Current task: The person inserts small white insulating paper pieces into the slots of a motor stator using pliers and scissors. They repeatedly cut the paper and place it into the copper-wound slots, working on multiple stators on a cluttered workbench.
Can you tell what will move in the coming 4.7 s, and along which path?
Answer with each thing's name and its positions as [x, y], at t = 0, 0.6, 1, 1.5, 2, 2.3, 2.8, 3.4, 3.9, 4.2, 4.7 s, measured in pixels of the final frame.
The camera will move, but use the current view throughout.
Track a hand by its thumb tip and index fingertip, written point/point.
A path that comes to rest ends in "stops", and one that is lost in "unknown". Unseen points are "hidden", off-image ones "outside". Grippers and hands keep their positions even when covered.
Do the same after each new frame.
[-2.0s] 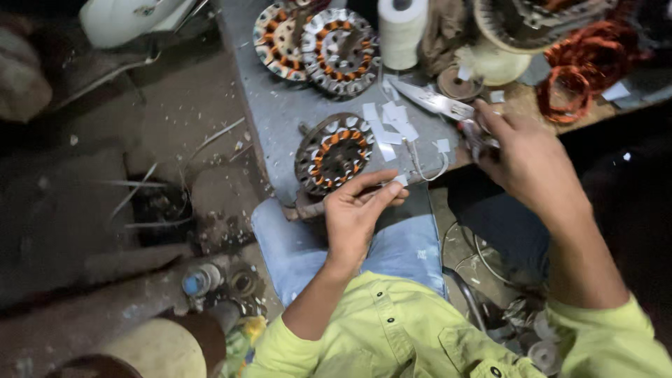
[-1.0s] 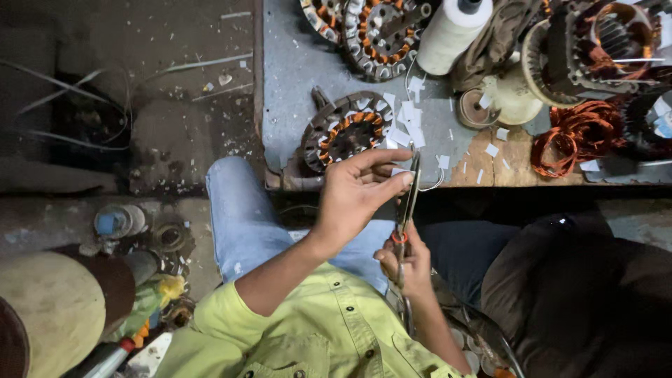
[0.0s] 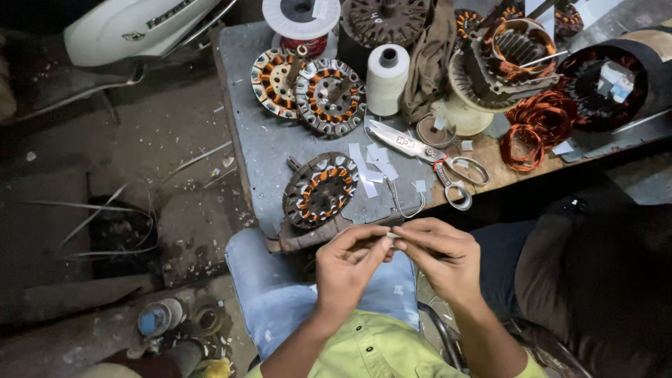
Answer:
dark copper-wound stator with shaft: [320, 190] [320, 190] [316, 191] [343, 193] [343, 203] [347, 212] [350, 220] [322, 185] [316, 187] stops
small white insulating paper piece: [393, 236] [365, 250] [381, 210] [336, 196] hidden hidden hidden hidden hidden hidden hidden
left hand: [386, 243]/[387, 231] [365, 250]/[362, 244] [286, 201]/[280, 181] [326, 217]/[319, 197] [328, 226]/[323, 206] [331, 233]/[328, 216] [335, 240]/[332, 224] [300, 174]/[300, 159] [308, 169]/[307, 159] [314, 165]/[312, 156] [311, 215]/[289, 192]
right hand: [403, 246]/[402, 229] [382, 263]/[376, 244] [388, 210]/[392, 200] [347, 199]/[350, 190] [342, 217]/[351, 202] [345, 226]/[367, 153] [356, 226]/[379, 178] [406, 181]/[407, 168] [382, 192]/[379, 179] [382, 192]/[384, 187] [382, 194]/[383, 180]

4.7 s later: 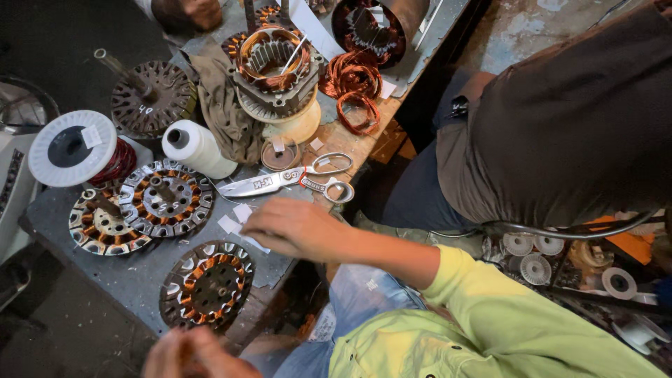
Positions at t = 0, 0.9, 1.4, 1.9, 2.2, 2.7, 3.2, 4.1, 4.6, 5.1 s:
large steel scissors: [293, 176] [292, 175] [291, 175] [335, 262] [324, 277] [326, 260] [292, 181] [282, 180] stops
small white insulating paper piece: hidden [282, 299] [282, 289] [258, 258] [260, 262] [256, 272] [291, 292] [297, 294] [288, 313] [287, 299]
left hand: [208, 318]/[167, 320] [284, 305]/[274, 295] [278, 294]/[270, 285] [261, 264]/[251, 249] [265, 264]/[249, 245] [261, 280]/[251, 261] [295, 295]/[293, 289] [296, 304]/[289, 295] [291, 318]/[282, 319] [190, 344]/[157, 351]
right hand: [256, 248]/[246, 237] [331, 201]/[304, 174] [329, 185]/[302, 159] [343, 283]/[337, 269] [332, 326]/[318, 279] [329, 295]/[319, 253] [324, 201]/[298, 170] [309, 295]/[295, 281] [306, 317]/[288, 309] [303, 307]/[290, 300]

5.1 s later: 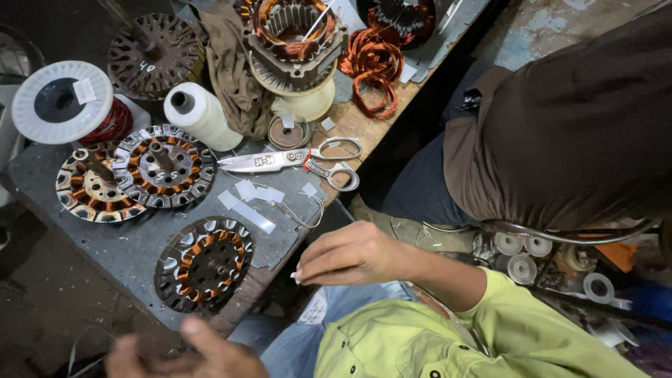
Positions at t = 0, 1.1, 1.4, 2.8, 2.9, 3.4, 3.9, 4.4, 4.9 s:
dark copper-wound stator with shaft: [204, 264] [226, 239] [244, 232] [235, 280] [233, 273] [231, 246] [210, 237] stops
small white insulating paper piece: [297, 276] [237, 244] hidden hidden hidden hidden hidden hidden hidden
left hand: [196, 316]/[161, 321] [214, 265]/[200, 249] [231, 263]/[215, 247] [223, 296]/[205, 294] [224, 289]/[205, 286] [207, 279]/[186, 269] [161, 255]/[156, 245] [166, 274]/[124, 276] [270, 271]/[260, 259]
right hand: [312, 285]/[301, 277] [249, 246]/[248, 237] [236, 251]/[236, 241] [237, 291]/[222, 253] [238, 283]/[221, 245] [222, 264]/[215, 221] [271, 188]/[266, 178] [255, 193]/[245, 174] [334, 183]/[299, 164]

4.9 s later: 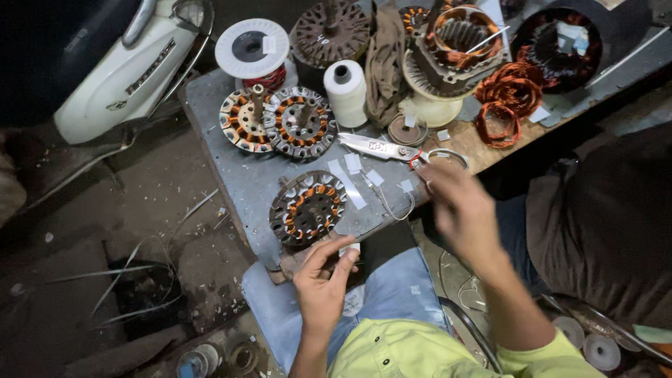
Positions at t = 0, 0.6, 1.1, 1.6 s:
large steel scissors: [407, 154] [406, 151] [436, 236] [383, 268]
small white insulating paper piece: [350, 250] [357, 249] [349, 229] [329, 239]
left hand: [352, 253]/[348, 239] [352, 252]/[350, 241] [344, 238]/[344, 223] [332, 240]/[324, 221]
right hand: [438, 201]/[419, 173] [435, 185]/[420, 139] [426, 253]/[413, 259] [378, 320]/[375, 267]

